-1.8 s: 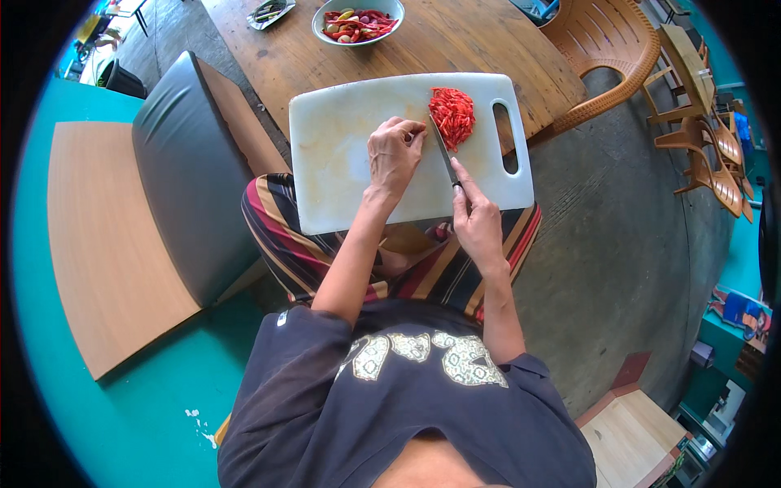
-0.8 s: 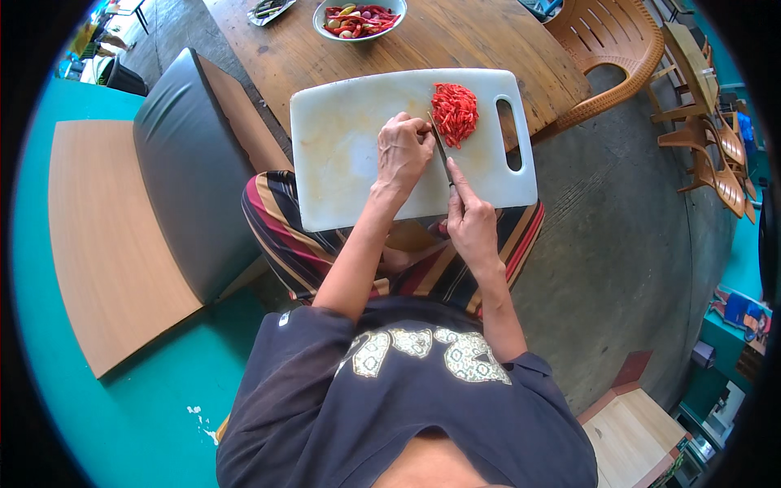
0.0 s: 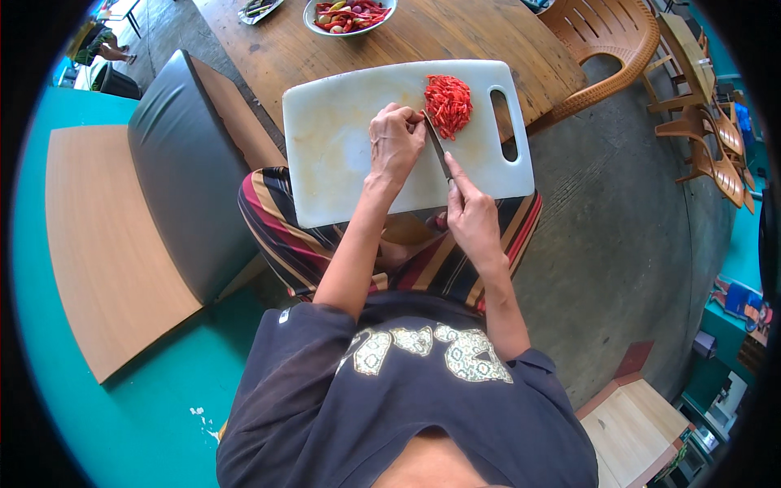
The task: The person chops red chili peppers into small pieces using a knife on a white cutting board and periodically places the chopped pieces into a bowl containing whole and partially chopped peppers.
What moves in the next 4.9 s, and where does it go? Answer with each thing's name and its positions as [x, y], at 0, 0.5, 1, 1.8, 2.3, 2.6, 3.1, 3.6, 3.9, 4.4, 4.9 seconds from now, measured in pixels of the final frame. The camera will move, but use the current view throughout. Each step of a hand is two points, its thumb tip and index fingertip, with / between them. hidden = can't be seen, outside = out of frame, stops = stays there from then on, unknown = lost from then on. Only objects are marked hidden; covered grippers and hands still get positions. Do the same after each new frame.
small kitchen knife: [439, 150] [438, 140] [439, 151] [439, 142] [431, 128] [438, 139] [436, 136] [436, 141] [440, 136] [438, 143] [437, 142]
right hand: [452, 188]/[449, 154] [449, 179]/[447, 145] [448, 189]/[448, 153] [448, 177]/[445, 146] [438, 166]/[434, 132] [447, 178]/[446, 146] [447, 173]/[444, 142] [445, 180]/[443, 146] [449, 170]/[448, 142] [447, 182]/[446, 152] [443, 180]/[442, 147]

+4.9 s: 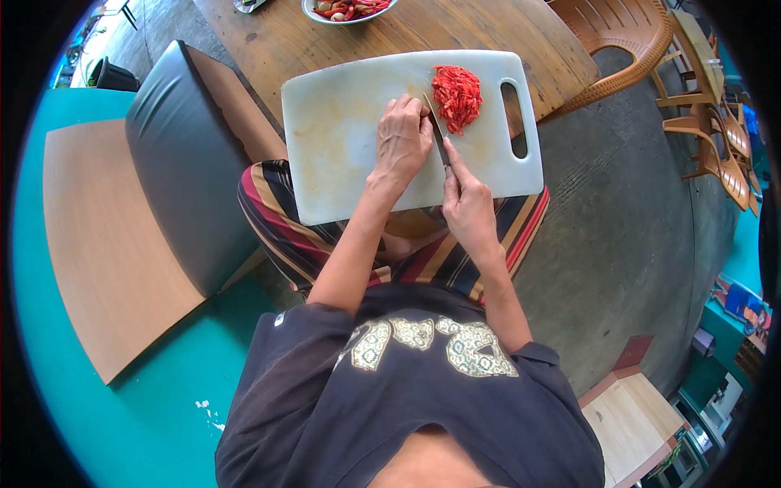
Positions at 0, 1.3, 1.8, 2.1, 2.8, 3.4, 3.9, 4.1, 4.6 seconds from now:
long red chili pepper: hidden hidden hidden hidden [365, 98] [395, 132] [392, 153] [399, 135] [395, 119]
left hand: [423, 117]/[420, 113] [354, 22]/[355, 17] [365, 22]/[368, 9] [344, 13]/[350, 8] [362, 98]/[363, 92] [393, 129]/[387, 118] [378, 152]/[389, 148] [384, 137]/[389, 131] [389, 118]/[383, 111]

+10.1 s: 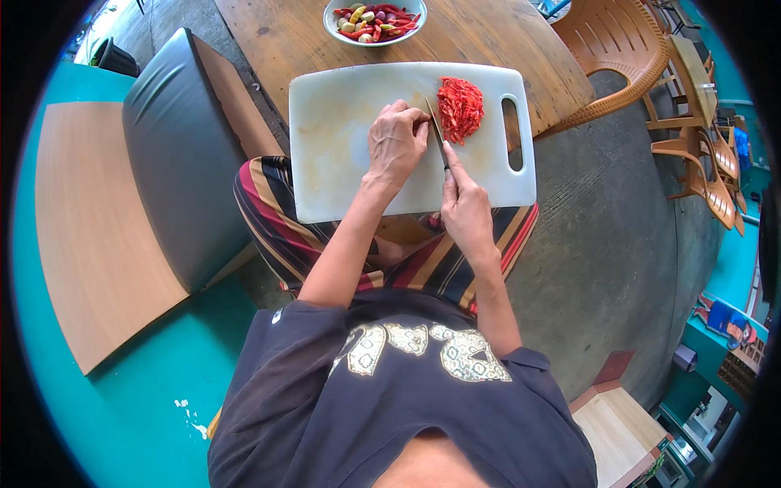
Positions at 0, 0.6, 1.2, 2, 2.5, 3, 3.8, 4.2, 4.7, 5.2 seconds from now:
small kitchen knife: [439, 138] [452, 148] [445, 147] [442, 156] [447, 141] [441, 139] [444, 142] [439, 138] [444, 152] [443, 146]
right hand: [449, 179]/[448, 144] [462, 190]/[461, 154] [455, 193]/[456, 155] [449, 198]/[453, 161] [455, 182]/[456, 148] [447, 177]/[449, 143] [453, 182]/[455, 148] [444, 182]/[448, 145] [454, 189]/[457, 155] [450, 185]/[451, 153]

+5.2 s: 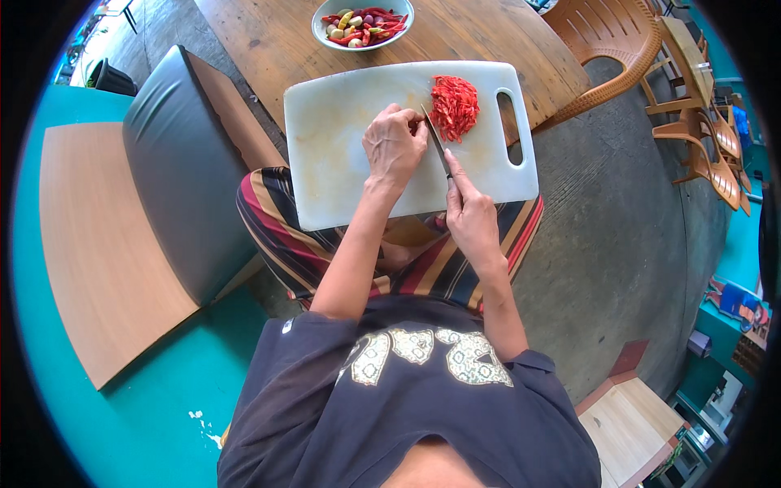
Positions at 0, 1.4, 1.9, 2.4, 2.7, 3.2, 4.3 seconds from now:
small kitchen knife: [438, 145] [440, 144] [438, 139] [441, 139] [436, 141] [434, 138] [431, 127]
right hand: [448, 184]/[447, 152] [450, 181]/[449, 148] [446, 174]/[446, 140] [452, 175]/[451, 144] [447, 177]/[446, 145] [444, 180]/[441, 147] [441, 166]/[442, 133]

